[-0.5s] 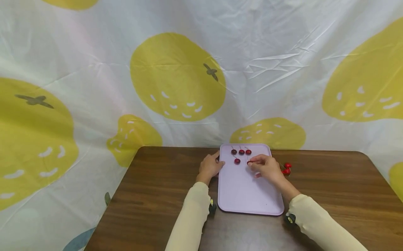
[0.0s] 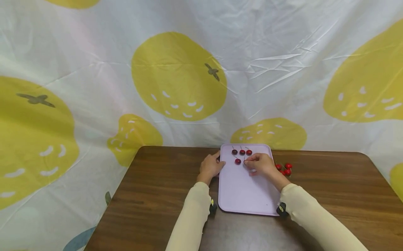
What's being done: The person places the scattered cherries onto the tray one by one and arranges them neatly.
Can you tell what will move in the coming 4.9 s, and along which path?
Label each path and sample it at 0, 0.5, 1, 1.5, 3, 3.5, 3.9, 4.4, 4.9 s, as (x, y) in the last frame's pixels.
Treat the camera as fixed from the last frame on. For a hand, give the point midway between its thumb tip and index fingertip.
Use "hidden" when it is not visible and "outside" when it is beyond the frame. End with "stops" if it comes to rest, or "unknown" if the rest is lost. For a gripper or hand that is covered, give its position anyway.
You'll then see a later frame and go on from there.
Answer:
right hand: (245, 160) (243, 159) (243, 158) (245, 158) (278, 167) (287, 164) (286, 165) (283, 165) (281, 167)

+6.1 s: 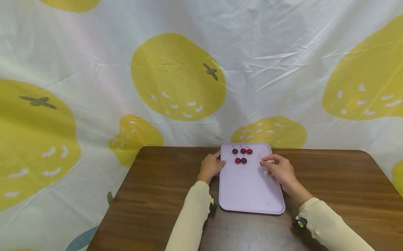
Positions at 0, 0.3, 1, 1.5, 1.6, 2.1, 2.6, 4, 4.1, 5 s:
red cherry: (262, 163) (257, 162) (251, 161) stops
right hand: (260, 159) (256, 158) (251, 158) (250, 158) (250, 157) (250, 156) (252, 159) (280, 170) stops

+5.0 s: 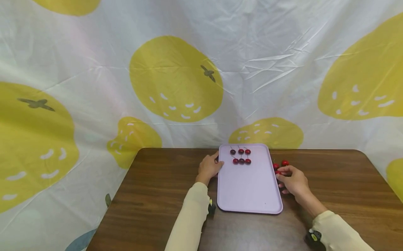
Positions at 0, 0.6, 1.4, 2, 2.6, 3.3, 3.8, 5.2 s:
red cherry: (278, 173) (276, 172) (241, 178) (235, 172) stops
right hand: (275, 171) (272, 170) (241, 175) (235, 170) (236, 170) (235, 167) (238, 166) (279, 165)

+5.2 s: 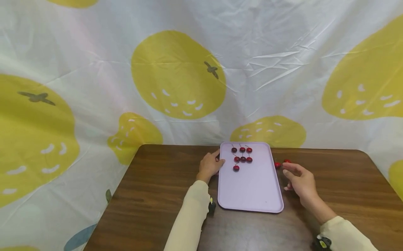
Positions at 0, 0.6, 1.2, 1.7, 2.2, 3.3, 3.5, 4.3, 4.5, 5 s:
red cherry: (277, 165) (277, 165) (277, 164) (278, 164) (273, 163) (245, 171) stops
right hand: (281, 164) (277, 162) (274, 162) (275, 161) (270, 160) (244, 169) (243, 167) (243, 165) (250, 167) (277, 164)

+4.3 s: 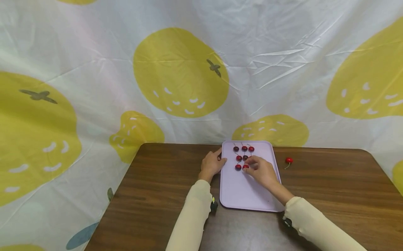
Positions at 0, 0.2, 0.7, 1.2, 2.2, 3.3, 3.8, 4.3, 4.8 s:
red cherry: (289, 160) (289, 160) (289, 160) (289, 160) (288, 160) (286, 161) (267, 164) (260, 164) (256, 166)
right hand: (245, 164) (252, 166) (280, 164) (292, 166) (285, 157) (281, 159) (265, 162) (257, 162) (254, 164)

